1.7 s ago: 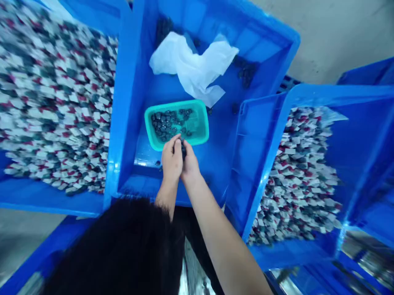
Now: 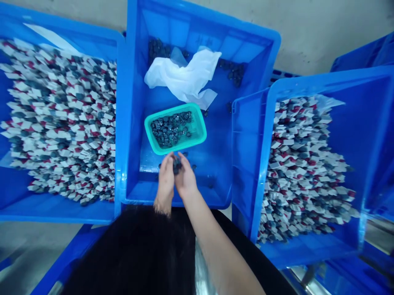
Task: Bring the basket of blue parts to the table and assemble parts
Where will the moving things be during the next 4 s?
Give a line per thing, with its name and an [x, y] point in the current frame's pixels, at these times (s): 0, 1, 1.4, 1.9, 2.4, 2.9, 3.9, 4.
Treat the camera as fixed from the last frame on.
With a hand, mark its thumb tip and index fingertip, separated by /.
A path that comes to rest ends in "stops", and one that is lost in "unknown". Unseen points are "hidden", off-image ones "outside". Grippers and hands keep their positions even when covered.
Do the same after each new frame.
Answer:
left hand: [168, 159]/[170, 154] [171, 156]/[170, 154] [161, 140]/[156, 133] [135, 161]/[114, 156] [135, 161]/[116, 160] [136, 161]/[116, 160] [132, 160]/[115, 159] [132, 160]/[115, 159]
right hand: [181, 158]/[176, 154] [180, 155]/[175, 154] [177, 137]/[176, 132] [170, 156]/[167, 151] [176, 165]/[173, 160] [163, 150]/[165, 143] [188, 180]/[191, 180] [182, 167]/[181, 167]

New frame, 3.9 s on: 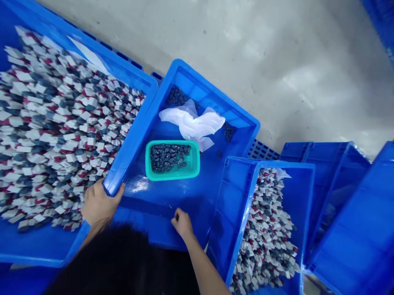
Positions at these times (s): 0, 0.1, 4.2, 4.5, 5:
white plastic bag: [194, 125] [194, 125] hidden [219, 126] [212, 119]
right hand: [172, 214]/[174, 215] [172, 202]/[171, 201] unknown

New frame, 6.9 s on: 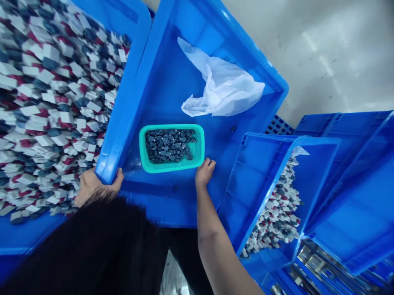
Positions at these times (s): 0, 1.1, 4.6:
green plastic basket: [172, 147] [172, 147] [157, 165]
right hand: [202, 160]/[206, 157] [190, 183]/[191, 181] [169, 163]/[171, 158]

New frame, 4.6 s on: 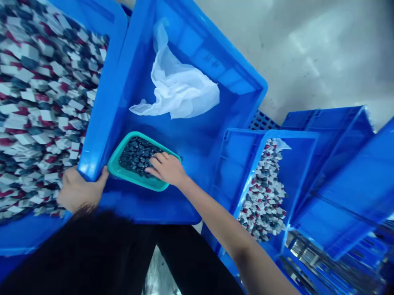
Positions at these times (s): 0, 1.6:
right hand: [156, 159]/[158, 155] [137, 173]/[133, 168]

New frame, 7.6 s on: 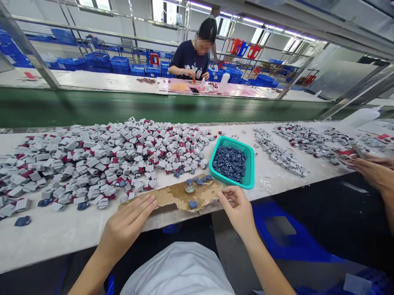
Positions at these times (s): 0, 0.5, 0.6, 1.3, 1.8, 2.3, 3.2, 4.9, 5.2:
stained cardboard sheet: [177, 197] [176, 198] [176, 198] [178, 191] [179, 175] [172, 188] [164, 212] [164, 202] [164, 202]
light gray plastic part: hidden hidden hidden hidden [217, 198] [216, 201] [245, 205] [161, 195] [166, 197]
small dark blue part: hidden hidden hidden hidden hidden hidden hidden [230, 168] [207, 180]
left hand: [144, 212]/[158, 203] [145, 216]/[158, 209] [145, 217]/[158, 210] [143, 203]/[161, 198] [141, 184]/[157, 180] [129, 200]/[145, 195] [137, 232]/[153, 228] [156, 195]/[164, 190] [165, 196]/[165, 186]
right hand: [218, 194]/[223, 193] [217, 192]/[220, 190] [216, 192]/[220, 190] [219, 188]/[221, 188] [217, 173]/[218, 176] [211, 205]/[215, 194] [244, 209]/[246, 201] [228, 167]/[230, 165] [207, 183]/[210, 180]

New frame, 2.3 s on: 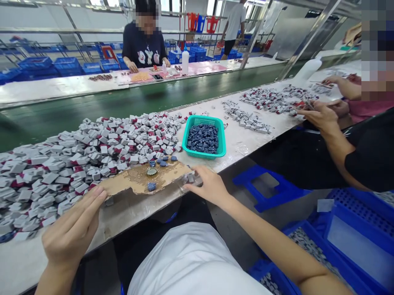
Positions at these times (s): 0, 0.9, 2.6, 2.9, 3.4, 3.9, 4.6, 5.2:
stained cardboard sheet: [145, 179] [143, 203] [141, 194] stops
light gray plastic part: [191, 177] [216, 172] [132, 188] [138, 188] [128, 195] [102, 220] [104, 205] [112, 206]
small dark blue part: hidden hidden [199, 144] [175, 160] [151, 176] [147, 177] [163, 176] [147, 184]
left hand: [98, 203]/[107, 192] [117, 230]/[128, 220] [125, 189]/[136, 182] [135, 187]/[138, 179] [130, 196]/[129, 200] [85, 226]/[105, 221] [108, 203]/[104, 198] [116, 204]/[112, 200]
right hand: [186, 182]/[189, 171] [215, 175]/[217, 168] [197, 143]/[199, 142] [175, 162]/[179, 159] [148, 175]/[160, 174] [151, 184]/[144, 176] [164, 178]/[164, 180] [148, 186]/[146, 185]

